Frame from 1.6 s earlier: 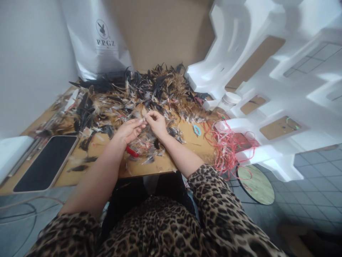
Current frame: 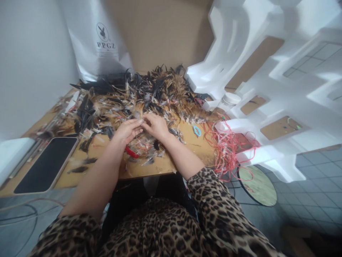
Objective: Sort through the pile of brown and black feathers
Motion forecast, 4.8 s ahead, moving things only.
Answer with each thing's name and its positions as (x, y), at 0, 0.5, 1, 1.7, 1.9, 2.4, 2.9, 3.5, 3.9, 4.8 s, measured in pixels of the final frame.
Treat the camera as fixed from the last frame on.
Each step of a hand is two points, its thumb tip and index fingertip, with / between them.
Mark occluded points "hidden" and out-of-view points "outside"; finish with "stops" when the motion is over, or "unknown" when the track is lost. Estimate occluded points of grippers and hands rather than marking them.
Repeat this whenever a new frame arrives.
right hand: (142, 123)/(141, 118) (163, 111)/(163, 113) (164, 120)/(164, 121) (147, 115)/(151, 118) (145, 116)/(149, 119) (144, 117)/(146, 119) (146, 118)/(147, 118) (150, 119)/(149, 121) (150, 121)/(149, 123) (143, 119)/(146, 121)

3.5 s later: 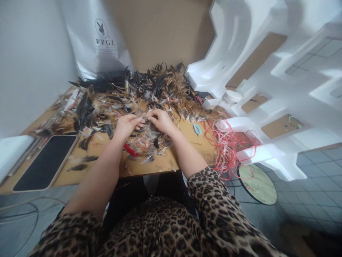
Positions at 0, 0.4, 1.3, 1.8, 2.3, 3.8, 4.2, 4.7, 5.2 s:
bunch of brown and black feathers: (138, 111) (142, 114) (141, 112) (143, 111) (133, 105) (142, 108) (138, 107) (141, 108) (136, 106)
right hand: (150, 117)/(149, 119) (149, 119)/(149, 121) (143, 117)/(146, 119) (149, 112)/(150, 114) (162, 119)/(161, 118) (156, 115)/(153, 116) (157, 111)/(156, 111) (148, 115)/(149, 115) (159, 123)/(159, 123)

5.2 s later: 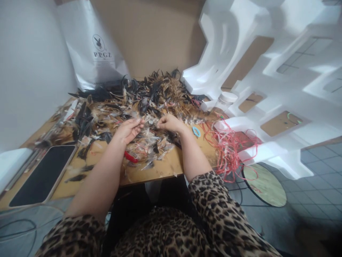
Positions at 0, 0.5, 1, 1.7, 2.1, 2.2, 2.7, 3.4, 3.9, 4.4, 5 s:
brown feather: hidden (152, 120) (153, 116) (149, 116) (151, 113) (152, 113) hidden hidden hidden hidden hidden
black feather: hidden hidden hidden hidden hidden hidden hidden (146, 123) (150, 116) stops
right hand: (158, 128)/(157, 128) (154, 124)/(155, 126) (154, 111)/(157, 114) (149, 114)/(150, 117) (146, 118)/(151, 121) (146, 119)/(150, 122) (150, 119)/(150, 118) (149, 125)/(147, 122) (154, 115)/(157, 116) (152, 114)/(154, 116) (145, 118)/(151, 121)

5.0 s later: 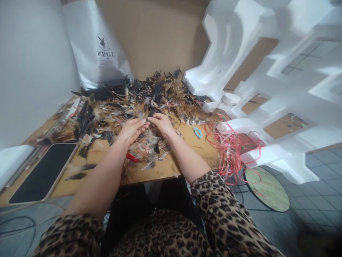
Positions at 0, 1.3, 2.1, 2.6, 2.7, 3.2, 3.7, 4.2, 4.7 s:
bunch of brown and black feathers: (141, 113) (141, 113) (146, 113) (140, 110) (134, 107) (134, 108) (138, 110) (132, 110) (138, 111)
left hand: (147, 121)/(146, 122) (146, 122)/(145, 122) (151, 123)/(150, 125) (146, 120)/(146, 122) (141, 117)/(141, 119) (142, 118)/(142, 119) (145, 120)/(145, 121) (139, 117)/(139, 116) (145, 121)/(145, 121)
right hand: (147, 117)/(153, 121) (146, 124)/(146, 121) (147, 119)/(152, 123) (148, 119)/(149, 120) (150, 121)/(152, 123) (152, 131)/(152, 133) (151, 129)/(151, 130) (148, 122)/(148, 118) (149, 117)/(149, 118)

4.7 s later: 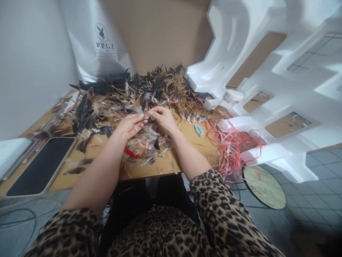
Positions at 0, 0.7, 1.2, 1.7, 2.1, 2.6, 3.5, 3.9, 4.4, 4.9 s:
bunch of brown and black feathers: (138, 106) (142, 111) (136, 106) (131, 104) (131, 103) (136, 106) (138, 107) (136, 106) stops
left hand: (145, 116)/(145, 116) (149, 120)/(148, 121) (143, 114)/(142, 115) (140, 112)/(140, 113) (138, 111)/(138, 112) (142, 115)/(142, 115) (146, 116)/(145, 118) (143, 114)/(142, 116) stops
right hand: (149, 112)/(149, 114) (149, 111)/(151, 114) (157, 133)/(158, 132) (155, 130)/(158, 132) (145, 131)/(145, 131) (149, 112)/(153, 114) (153, 111)/(154, 113) (173, 121)/(169, 121) (169, 118)/(167, 119) (171, 123)/(170, 121)

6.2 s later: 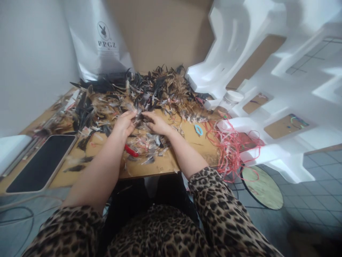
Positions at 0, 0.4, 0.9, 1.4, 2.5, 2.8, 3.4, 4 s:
bunch of brown and black feathers: (134, 106) (127, 101) (129, 101) (133, 103) (139, 104) (141, 104) (145, 108) (144, 108)
left hand: (139, 111)/(135, 112) (132, 107)/(129, 109) (136, 108)/(136, 109) (140, 111)/(140, 112) (146, 113)/(143, 116) (147, 114)/(145, 117) (147, 117)/(148, 115) (148, 117)/(147, 117)
right hand: (150, 124)/(142, 114) (165, 111)/(160, 107) (153, 118)/(157, 120) (159, 113)/(159, 114) (148, 114)/(150, 119) (146, 115)/(149, 121) (150, 112)/(151, 116) (148, 114)/(150, 115)

